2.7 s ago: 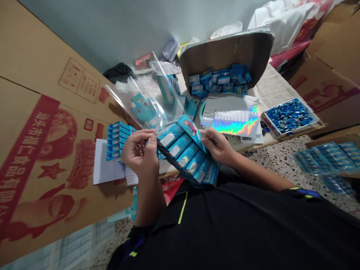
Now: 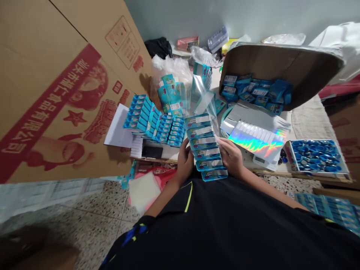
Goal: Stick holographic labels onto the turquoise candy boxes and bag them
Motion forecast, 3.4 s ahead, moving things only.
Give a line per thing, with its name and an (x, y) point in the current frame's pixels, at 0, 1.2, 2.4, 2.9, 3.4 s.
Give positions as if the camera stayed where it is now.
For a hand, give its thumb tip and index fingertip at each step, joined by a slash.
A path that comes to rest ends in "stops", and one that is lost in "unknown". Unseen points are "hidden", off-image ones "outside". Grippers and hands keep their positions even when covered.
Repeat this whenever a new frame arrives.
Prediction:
stack of turquoise candy boxes: (205, 148) (207, 153) (205, 152) (204, 147) (205, 140)
clear plastic bag: (202, 124) (207, 146) (205, 146) (206, 146) (205, 139)
left hand: (193, 150)/(190, 137) (201, 157)/(200, 152) (202, 169)/(202, 160) (198, 168)/(196, 159) (200, 138)/(201, 136)
right hand: (219, 147)/(212, 143) (214, 154)/(212, 156) unknown

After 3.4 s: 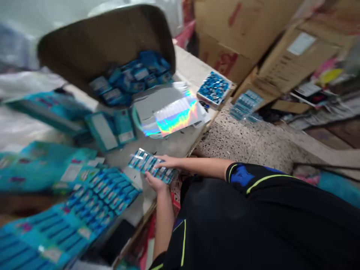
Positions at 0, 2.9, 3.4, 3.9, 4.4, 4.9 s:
holographic label sheet: (177, 116) (177, 116) (177, 116) (175, 123) (177, 123) (183, 123)

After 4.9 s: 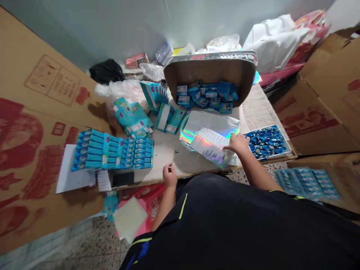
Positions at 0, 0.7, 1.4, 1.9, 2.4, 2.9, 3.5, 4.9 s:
holographic label sheet: (213, 146) (173, 149) (129, 163) (202, 136) (200, 139) stops
stack of turquoise candy boxes: (89, 150) (89, 150) (89, 150) (97, 156) (98, 156) (127, 160) (132, 157) (132, 157)
left hand: (172, 166)/(171, 163) (164, 164)/(161, 151) (99, 176)/(80, 173) (108, 167)/(79, 177) (110, 169)/(91, 171) (135, 177)/(115, 175) (140, 175)/(141, 173) (153, 177)/(154, 176)
right hand: (224, 146)/(233, 136) (170, 160)/(172, 155) (122, 156)/(127, 152) (207, 132)/(214, 127) (91, 137)/(101, 135) (121, 145)/(128, 143) (164, 164)/(167, 168) unknown

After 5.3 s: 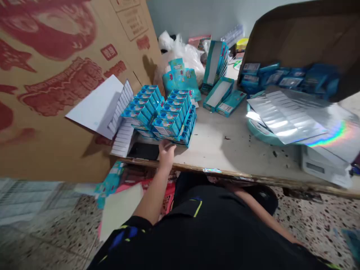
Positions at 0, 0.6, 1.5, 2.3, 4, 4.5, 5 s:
holographic label sheet: (285, 118) (285, 118) (281, 108) (305, 150) hidden (267, 123) (267, 123)
stack of turquoise candy boxes: (172, 115) (174, 117) (210, 125) (224, 119) stops
small holographic label strip: hidden hidden hidden hidden (203, 119) (216, 119) (212, 118)
left hand: (176, 146)/(170, 141) (168, 143)/(165, 138) (211, 150)/(202, 132) (238, 191)/(244, 197) (215, 121)/(198, 100) (218, 124)/(204, 91) (211, 128)/(209, 121)

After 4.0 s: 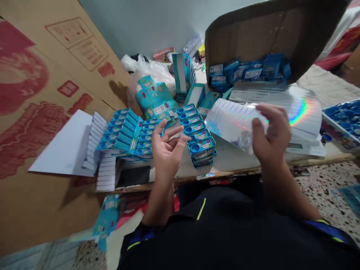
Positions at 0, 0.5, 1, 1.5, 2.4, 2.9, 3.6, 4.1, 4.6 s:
holographic label sheet: hidden (238, 121) (238, 121) (238, 121) (238, 121) (238, 121) (238, 121) (233, 114) (232, 119)
small holographic label strip: (175, 137) (184, 137) (180, 137) (192, 133) (190, 148) (191, 147) (191, 151) (191, 143) (191, 143)
left hand: (187, 137)/(166, 120) (186, 142)/(166, 113) (182, 146)/(182, 137) (196, 143)/(192, 128) (184, 145)/(184, 153) (180, 146)/(185, 145) (188, 151)/(187, 141) (174, 144)/(170, 143) (205, 174)/(217, 176)

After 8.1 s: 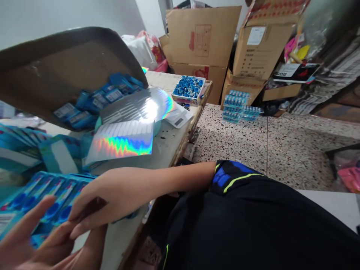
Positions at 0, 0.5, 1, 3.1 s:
small holographic label strip: (78, 238) (82, 206) (40, 231) hidden
right hand: (68, 242)/(78, 235) (89, 209)/(89, 207) (41, 209)/(36, 216) (134, 143)/(140, 137)

